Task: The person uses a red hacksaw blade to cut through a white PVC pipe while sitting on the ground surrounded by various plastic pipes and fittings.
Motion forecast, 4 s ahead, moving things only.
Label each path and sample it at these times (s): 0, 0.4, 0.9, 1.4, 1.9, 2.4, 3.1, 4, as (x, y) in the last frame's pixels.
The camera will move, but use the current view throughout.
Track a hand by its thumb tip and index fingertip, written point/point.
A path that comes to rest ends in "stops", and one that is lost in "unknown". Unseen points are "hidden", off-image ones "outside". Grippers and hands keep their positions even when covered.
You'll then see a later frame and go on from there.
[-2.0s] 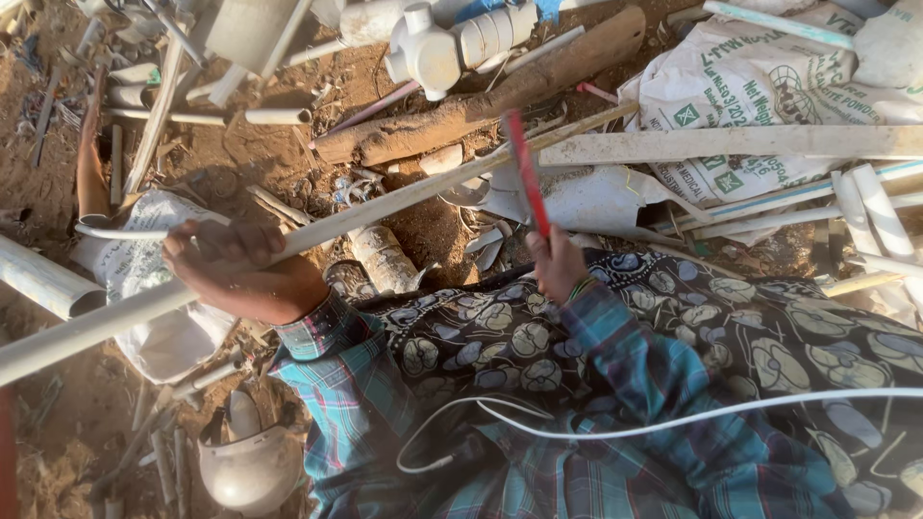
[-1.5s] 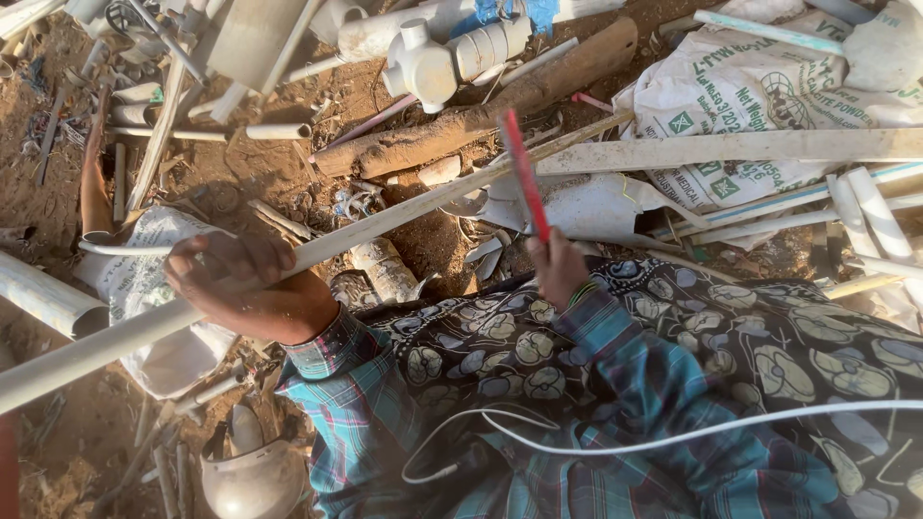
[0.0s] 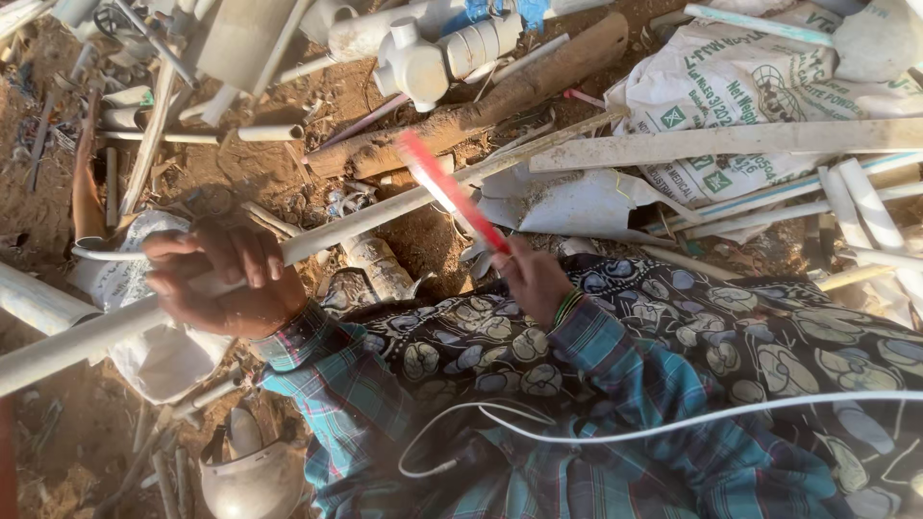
long white PVC pipe: (314, 241) (334, 265) (319, 275) (426, 322) (351, 287) (374, 295) (341, 290) (361, 276)
red hacksaw blade: (453, 195) (546, 164) (578, 162) (596, 183) (510, 231) (478, 232) (547, 191) (454, 227)
left hand: (155, 280)/(197, 264) (202, 333)/(249, 317) (144, 373)/(200, 350) (126, 459)/(178, 439) (102, 436)/(156, 422) (142, 452)/(222, 413) (132, 417)/(203, 381) (109, 428)/(172, 383)
right hand: (500, 260)/(504, 260) (560, 209)/(566, 214) (583, 208)/(594, 213) (617, 225)/(633, 225) (549, 288)/(561, 274) (537, 280)/(554, 277) (570, 234)/(584, 237) (515, 292)/(528, 276)

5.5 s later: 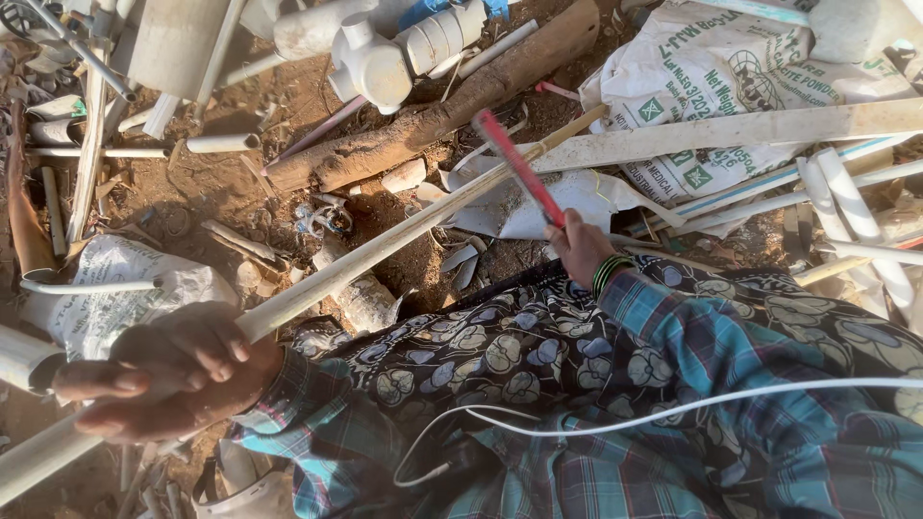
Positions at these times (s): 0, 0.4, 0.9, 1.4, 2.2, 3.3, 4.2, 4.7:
long white PVC pipe: (310, 291) (349, 304) (353, 301) (357, 304) (376, 303) (384, 301) (361, 293) (308, 281)
red hacksaw blade: (522, 172) (419, 212) (371, 286) (465, 163) (444, 222) (428, 201) (370, 265) (449, 200)
left hand: (117, 408)/(137, 389) (123, 497)/(181, 448) (144, 493)/(183, 451) (179, 503)/(221, 457) (192, 479)/(214, 454) (194, 499)/(231, 456) (125, 449)/(166, 411) (110, 340)/(146, 332)
right hand: (545, 224)/(557, 229) (492, 277)/(506, 267) (474, 360)/(485, 338) (510, 254)/(514, 259) (506, 293)/(517, 282) (509, 272)/(522, 270) (470, 320)/(484, 308) (495, 270)/(500, 263)

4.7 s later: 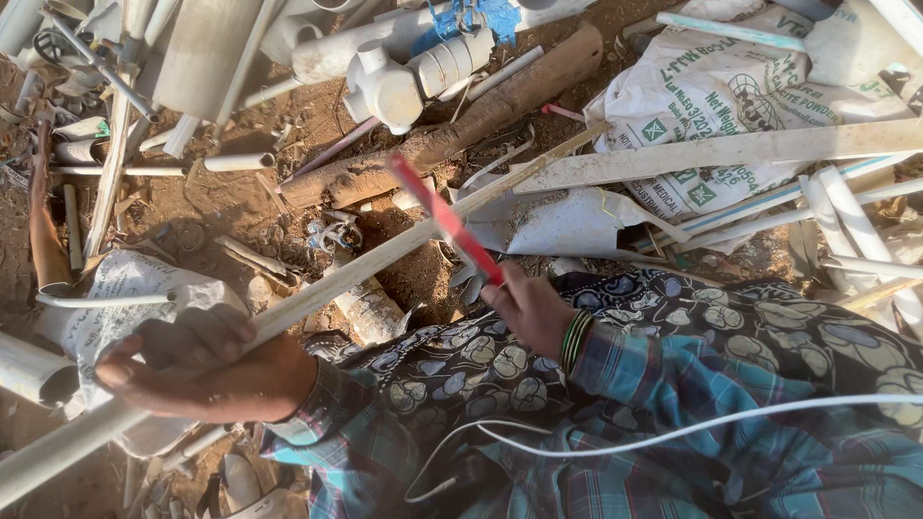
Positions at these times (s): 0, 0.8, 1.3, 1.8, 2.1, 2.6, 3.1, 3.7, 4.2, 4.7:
red hacksaw blade: (447, 219) (460, 206) (434, 229) (427, 221) (560, 170) (522, 176) (484, 200) (501, 188) (421, 244) (419, 227)
left hand: (111, 358)/(147, 351) (121, 422)/(115, 380) (136, 414)/(141, 388) (108, 485)/(133, 407) (129, 468)/(126, 394) (114, 472)/(130, 392) (111, 433)/(90, 383) (111, 463)/(129, 401) (118, 480)/(144, 410) (113, 470)/(140, 392)
right hand: (493, 287)/(497, 281) (503, 264)/(512, 260) (493, 282)/(502, 267) (486, 297)/(484, 276) (564, 215)/(572, 222) (550, 230)/(555, 230) (515, 257)/(522, 256) (534, 247)/(539, 246) (488, 297)/(496, 290) (489, 293)/(494, 283)

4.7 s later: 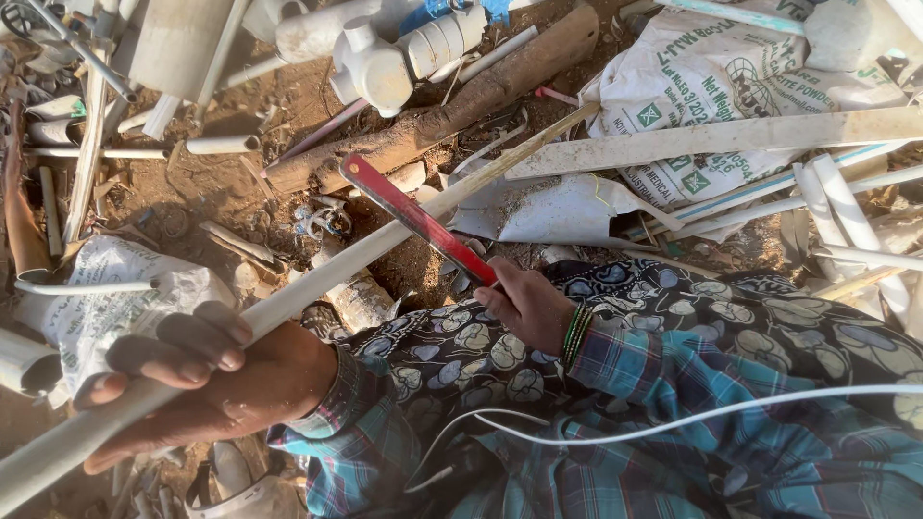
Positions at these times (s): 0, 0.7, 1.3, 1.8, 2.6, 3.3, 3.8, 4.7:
long white PVC pipe: (300, 294) (298, 291) (296, 298) (299, 295) (298, 254) (302, 256) (302, 238) (302, 239)
red hacksaw blade: (420, 221) (490, 180) (471, 202) (425, 233) (558, 167) (453, 197) (458, 192) (563, 165)
left hand: (107, 466)/(134, 388) (108, 454)/(138, 382) (117, 380)/(86, 369) (118, 388)/(91, 372) (72, 381)/(54, 335) (97, 375)/(40, 335) (121, 324)/(58, 295) (148, 332)/(149, 266)
right hand: (490, 288)/(495, 278) (524, 237)/(533, 236) (515, 254)/(521, 248) (487, 292)/(492, 280) (564, 223)/(571, 229) (507, 263)/(510, 258) (510, 260)/(519, 253) (571, 210)/(586, 211)

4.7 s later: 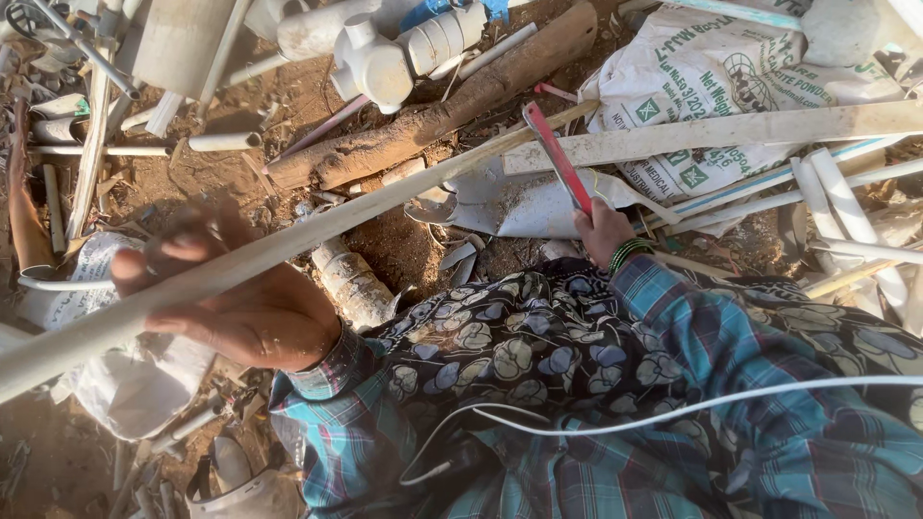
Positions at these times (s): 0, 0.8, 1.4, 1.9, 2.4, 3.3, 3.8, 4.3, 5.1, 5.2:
long white PVC pipe: (300, 236) (300, 243) (300, 225) (313, 231) (307, 215) (302, 223) (284, 218) (270, 201) (277, 212) (281, 222)
red hacksaw blade: (560, 160) (463, 179) (529, 163) (530, 161) (525, 156) (487, 164) (497, 160) (490, 147) (541, 134) (468, 154)
left hand: (150, 331)/(149, 265) (148, 337)/(168, 284) (149, 263)/(121, 219) (139, 290)/(136, 247) (253, 269)/(188, 222) (333, 220)/(300, 188) (355, 197)/(325, 175) (344, 189)/(306, 160) (372, 181)/(355, 169) (377, 183)/(361, 175)
right hand: (569, 204)/(584, 205) (510, 243)/(515, 242) (552, 220)/(558, 224) (554, 217)/(560, 216) (553, 216)/(560, 218) (528, 233)/(532, 223) (532, 227)/(537, 225) (525, 214)/(530, 206) (555, 204)/(561, 206) (519, 228)/(524, 214)

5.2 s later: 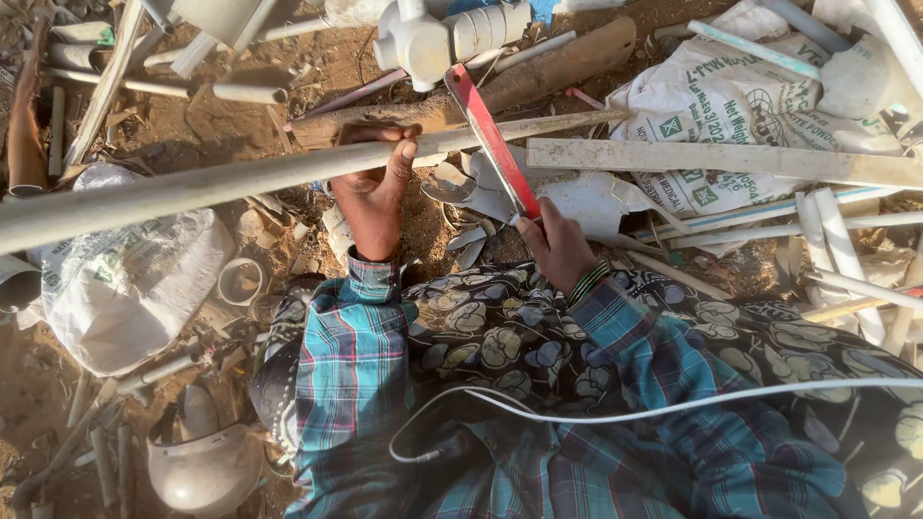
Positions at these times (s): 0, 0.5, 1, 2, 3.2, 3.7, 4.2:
long white PVC pipe: (314, 166) (308, 160) (307, 144) (286, 160) (294, 169) (301, 170) (299, 178)
red hacksaw blade: (493, 143) (481, 144) (482, 142) (465, 152) (566, 150) (575, 155) (567, 148)
left hand: (414, 146)/(401, 135) (400, 147)/(388, 128) (394, 140)/(383, 122) (365, 153)/(337, 132) (397, 137)/(385, 130) (405, 139)/(396, 135) (417, 141)/(406, 134)
right hand: (530, 222)/(536, 210) (517, 223)/(526, 210) (514, 222)/(519, 219) (494, 214)/(504, 200) (554, 193)/(555, 205) (562, 195)/(564, 208) (552, 199)/(553, 206)

